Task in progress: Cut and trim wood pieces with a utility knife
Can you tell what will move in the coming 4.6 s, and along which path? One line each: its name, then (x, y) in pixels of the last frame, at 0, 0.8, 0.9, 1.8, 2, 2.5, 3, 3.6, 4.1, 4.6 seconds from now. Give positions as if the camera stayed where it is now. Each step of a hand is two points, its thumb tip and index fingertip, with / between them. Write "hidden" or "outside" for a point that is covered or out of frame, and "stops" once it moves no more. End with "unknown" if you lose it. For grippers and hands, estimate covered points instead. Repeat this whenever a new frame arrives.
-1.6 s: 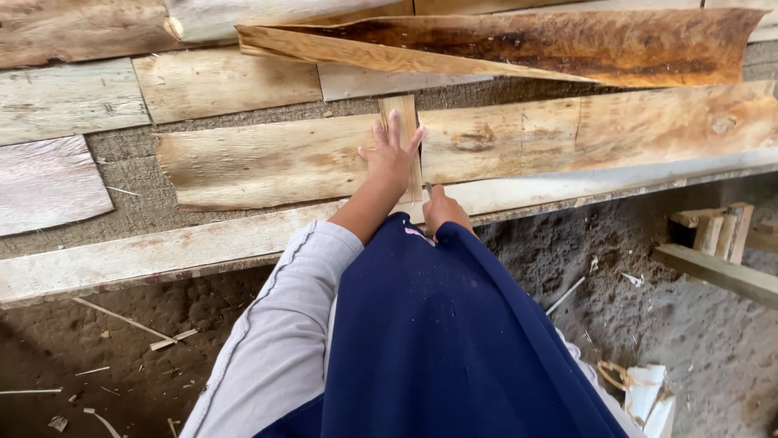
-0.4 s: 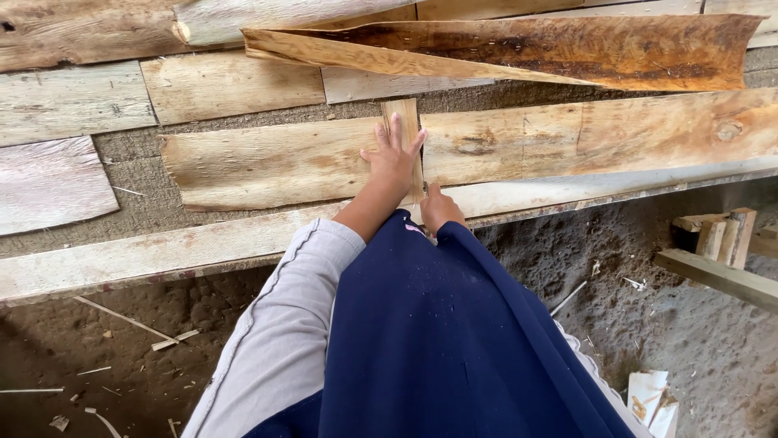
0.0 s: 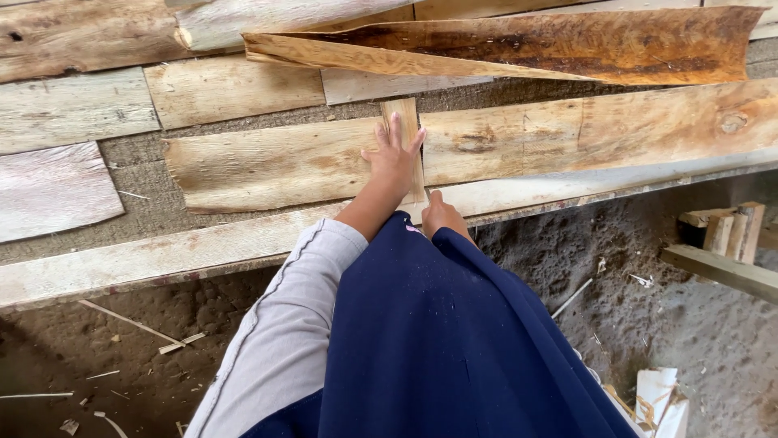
red utility knife: (429, 196) (429, 192) (428, 192) (431, 194) (431, 191) hidden hidden (485, 177) (451, 172) (443, 174)
small wooden guide block: (405, 148) (405, 148) (405, 148) (406, 151) (406, 149) (403, 148) (399, 155) (481, 135) stops
short pale wood veneer piece: (293, 165) (293, 165) (293, 165) (293, 165) (293, 165) (293, 165) (293, 165) (299, 168) (302, 168) (280, 176)
left hand: (397, 174)/(423, 134) (395, 176)/(423, 133) (395, 175)/(423, 133) (402, 181)/(423, 132) (396, 180)/(417, 129) (391, 170)/(400, 133) (386, 176)/(371, 124) (369, 136)/(364, 125) (369, 117)/(367, 123) (346, 128)/(344, 129)
right hand: (432, 208)/(433, 208) (433, 204)/(433, 204) (432, 205)/(432, 204) (429, 199)/(431, 200) (430, 202)/(435, 200) (405, 198)/(428, 182) (405, 194)/(423, 177) (478, 170)/(493, 158) (438, 148)/(442, 141) (430, 165)/(436, 150)

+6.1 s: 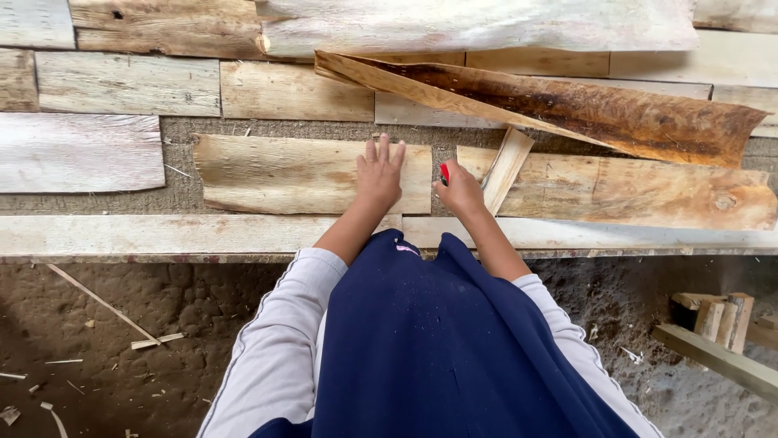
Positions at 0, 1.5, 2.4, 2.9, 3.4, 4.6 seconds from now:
red utility knife: (445, 176) (480, 167) (497, 174) (502, 174) (471, 185) (410, 209)
small wooden guide block: (506, 170) (506, 170) (505, 165) (501, 171) (467, 174) (395, 178)
short pale wood veneer piece: (314, 175) (387, 127) (331, 169) (331, 178) stops
left hand: (392, 182)/(401, 147) (334, 113)/(343, 114) (350, 136)/(349, 124) (389, 161)/(378, 133) (402, 187)/(389, 150) (395, 192)/(386, 150)
right hand: (434, 185)/(442, 176) (470, 153)/(487, 150) (482, 184)/(501, 175) (480, 187)/(510, 170) (451, 196)/(471, 173) (400, 215)/(412, 183)

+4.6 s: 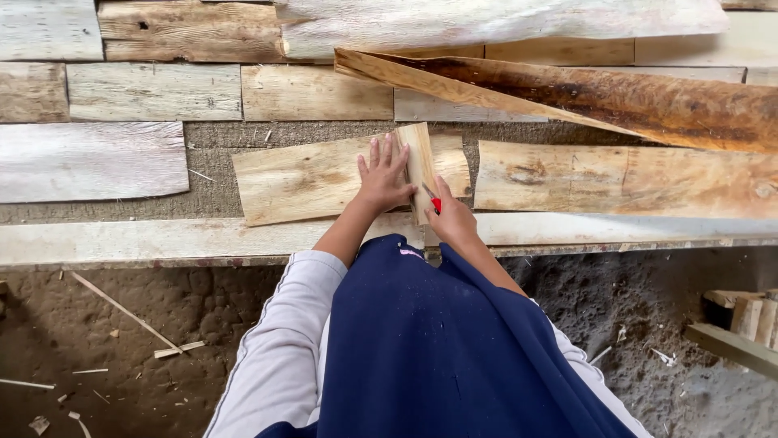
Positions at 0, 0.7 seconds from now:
red utility knife: (435, 203) (418, 209)
small wooden guide block: (419, 170) (393, 174)
left hand: (418, 187)/(407, 145) (373, 167)/(383, 147)
right hand: (425, 210)/(436, 177) (402, 212)/(407, 187)

